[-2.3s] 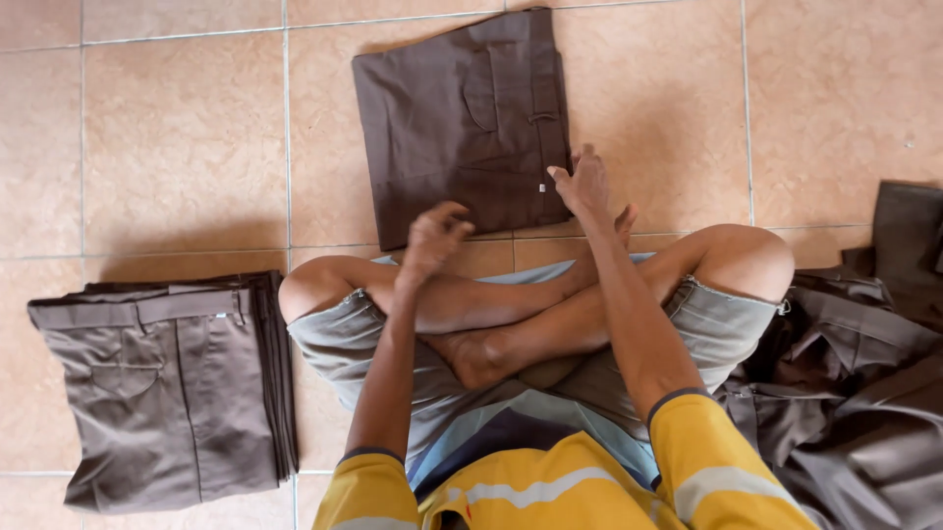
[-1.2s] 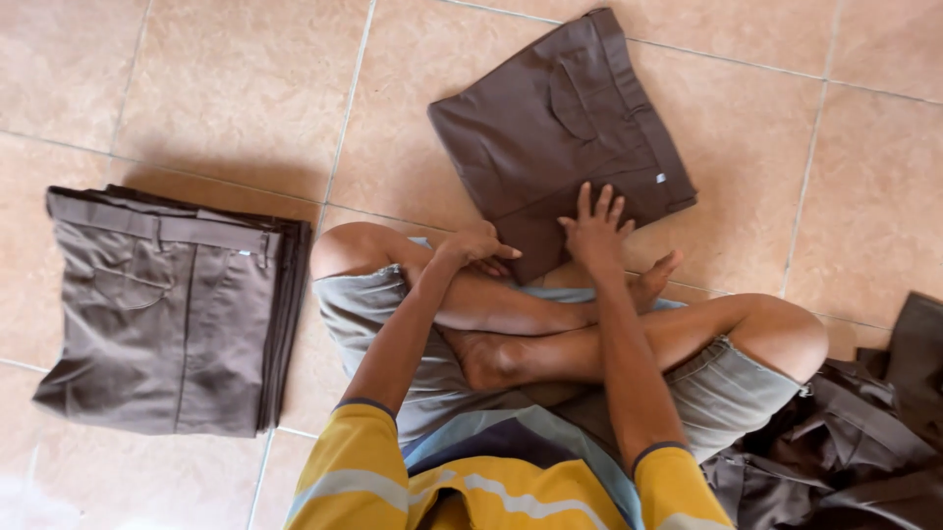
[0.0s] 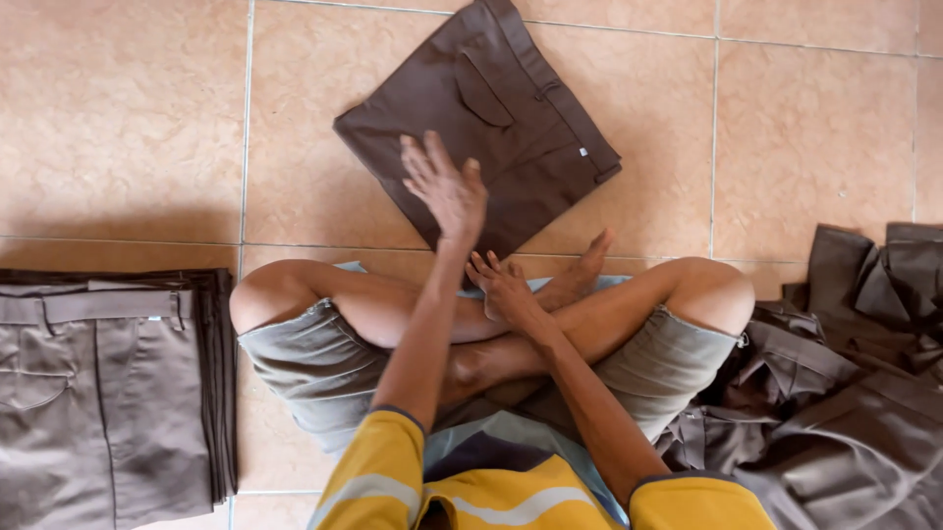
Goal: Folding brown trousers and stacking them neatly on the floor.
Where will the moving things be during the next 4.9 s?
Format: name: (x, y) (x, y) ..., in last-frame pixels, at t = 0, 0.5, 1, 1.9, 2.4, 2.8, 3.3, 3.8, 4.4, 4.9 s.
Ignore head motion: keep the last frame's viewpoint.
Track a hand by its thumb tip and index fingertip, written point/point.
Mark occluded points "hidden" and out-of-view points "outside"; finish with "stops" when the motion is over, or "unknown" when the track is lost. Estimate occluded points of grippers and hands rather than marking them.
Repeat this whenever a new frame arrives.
brown trousers: (479, 130) (464, 149) (441, 161) (437, 154) (437, 159) (447, 167) (449, 158) stops
left hand: (466, 164)/(423, 134) (452, 205)/(434, 163) (445, 196)/(415, 155) (389, 166)/(353, 128) (352, 195)/(325, 189) (394, 194)/(357, 163) (425, 205)/(369, 166) (421, 202)/(368, 163) (381, 184)/(339, 175) (374, 184)/(348, 178)
right hand: (490, 290)/(468, 270) (510, 248)/(510, 240) (537, 203)/(548, 209) (500, 201)/(530, 174) (510, 200)/(524, 186) (532, 192)/(554, 190) (504, 195)/(528, 167) (524, 191)/(557, 184) (531, 181)/(557, 190) (531, 177)/(553, 182)

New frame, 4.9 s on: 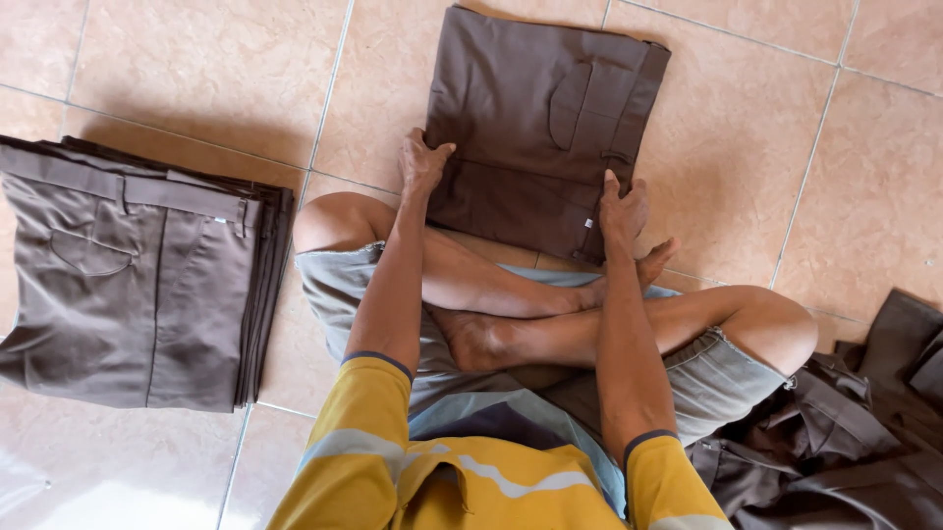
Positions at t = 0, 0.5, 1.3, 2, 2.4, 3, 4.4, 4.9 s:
brown trousers: (541, 135) (501, 142) outside (34, 330) (55, 322) (114, 335) stops
left hand: (452, 144)/(427, 133) (408, 143)/(392, 130) outside (132, 384)/(82, 400) (147, 380)/(99, 395) (284, 297)/(215, 274) (753, 513)/(782, 480) (795, 504)/(845, 510)
right hand: (610, 171)/(630, 182) (610, 120)/(617, 125) outside (147, 244)/(119, 204) (161, 243)/(132, 204) (428, 195)/(459, 145) (675, 475)/(709, 482) (756, 489)/(805, 506)

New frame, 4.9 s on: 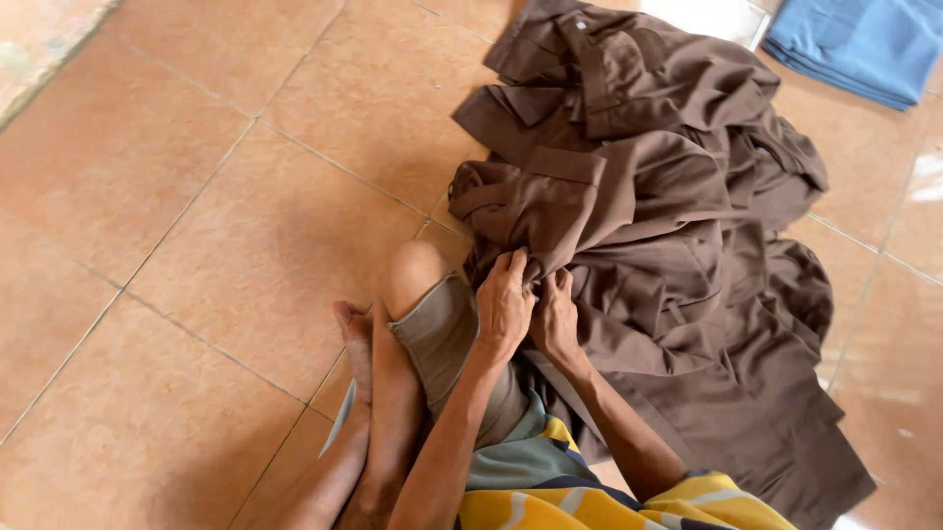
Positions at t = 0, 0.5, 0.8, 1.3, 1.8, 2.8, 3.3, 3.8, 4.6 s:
brown trousers: (560, 206) (443, 170) (415, 197) (365, 212) (236, 245) (195, 399) (186, 382) (175, 423) (177, 441)
left hand: (519, 281)/(523, 250) (384, 235)/(358, 202) (379, 237)/(350, 206) (316, 209)/(284, 209) (148, 257)/(64, 240) (150, 492)/(141, 505) (261, 430)/(206, 447) (153, 466)/(136, 466) (288, 438)/(271, 417)
right hand: (518, 296)/(542, 260) (432, 224)/(431, 231) (419, 262)/(431, 237) (358, 273)/(365, 201) (312, 308)/(290, 209) (276, 416)/(218, 361) (187, 339)/(161, 336) (254, 429)/(231, 417) (270, 455)/(279, 441)

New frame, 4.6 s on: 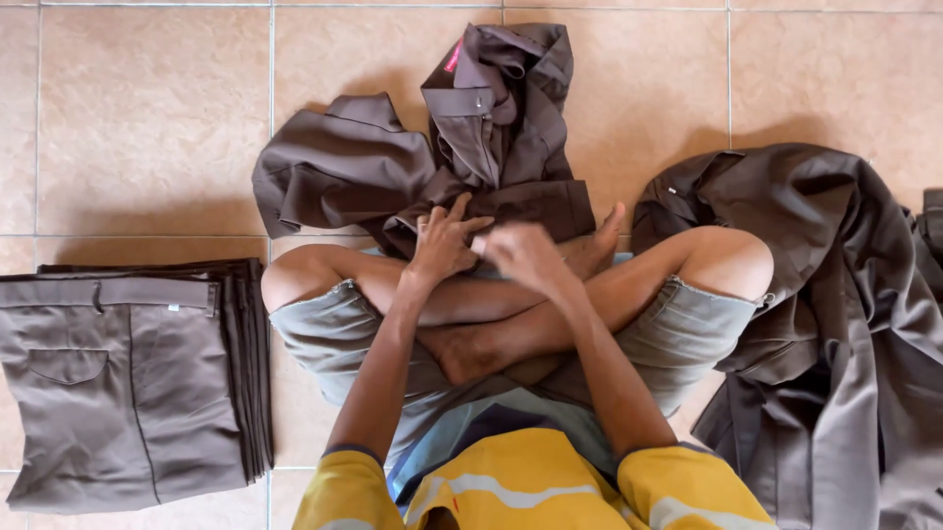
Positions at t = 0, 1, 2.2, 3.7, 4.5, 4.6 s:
brown trousers: (435, 162) (416, 163) (453, 175) (388, 175) (384, 174) (406, 189)
left hand: (484, 250)/(489, 224) (449, 153)/(417, 144) (474, 201)/(454, 179) (333, 183)/(343, 182) (353, 135)/(362, 134) (498, 126)/(501, 114)
right hand: (480, 251)/(491, 249) (509, 210)/(510, 205) (561, 207)/(579, 204) (547, 229)/(552, 196) (544, 214)/(552, 217) (591, 194)/(590, 205)

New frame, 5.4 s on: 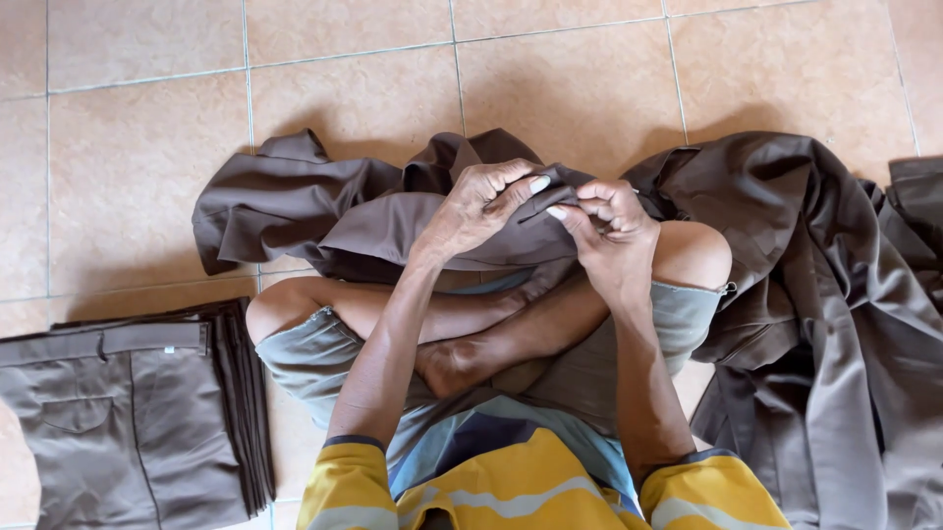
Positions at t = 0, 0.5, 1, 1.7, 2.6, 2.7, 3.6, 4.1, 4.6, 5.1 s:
brown trousers: (413, 206) (380, 209) (406, 208) (444, 132) (461, 132) (464, 133) (461, 132) (456, 143) (453, 135) (379, 180)
left hand: (541, 181)/(556, 177) (448, 176)/(438, 169) (476, 167)/(468, 153) (328, 227)/(302, 239) (299, 231)/(298, 231) (301, 235)/(299, 233) (286, 235)/(283, 234) (303, 196)/(240, 218) (440, 164)/(450, 151) (232, 135)/(236, 107)
right hand: (557, 202)/(580, 190) (412, 292)/(399, 277) (411, 248)/(398, 237) (522, 225)/(534, 182) (530, 176)/(524, 141) (531, 164)/(528, 140) (558, 142)/(540, 134) (516, 148)/(508, 147) (520, 150)/(511, 145) (510, 188)/(506, 182)

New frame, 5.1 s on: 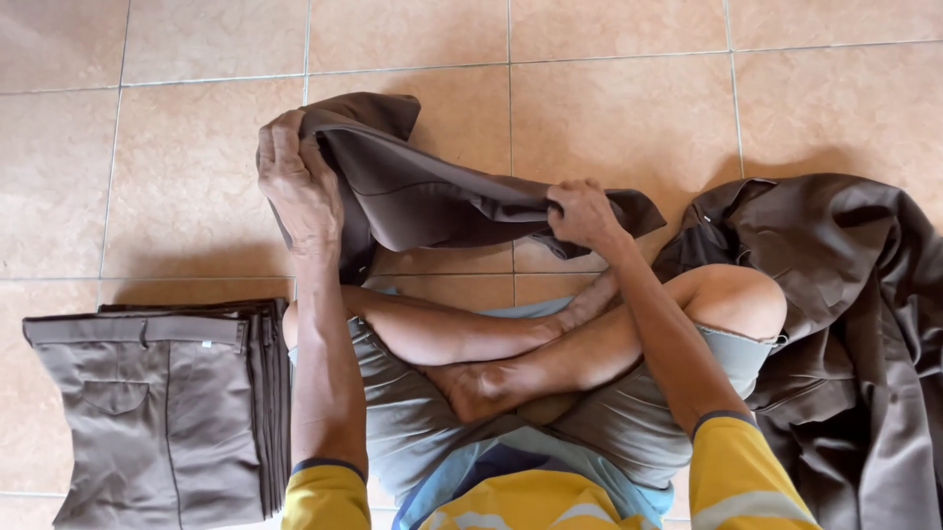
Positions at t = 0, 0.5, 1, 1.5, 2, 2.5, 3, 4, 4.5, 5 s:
brown trousers: (427, 191) (415, 203) (421, 206) (420, 205) (436, 194) (439, 196) (427, 199) (419, 182) (413, 180) (403, 189)
left hand: (297, 140)/(305, 114) (283, 226)/(279, 213) (282, 231)/(280, 224) (278, 236)/(277, 233) (279, 236)/(279, 232) (273, 238)/(277, 235) (289, 230)/(289, 222) (350, 234)/(350, 216) (398, 243)/(389, 215) (410, 252)/(411, 241)
right hand: (554, 208)/(550, 201) (541, 220)/(556, 233) (555, 227)/(549, 205) (568, 205)/(557, 193) (603, 203)/(596, 202) (580, 267)/(588, 229) (668, 157)/(663, 148) (597, 218)/(600, 211) (612, 198)/(628, 200) (612, 197)/(633, 204)

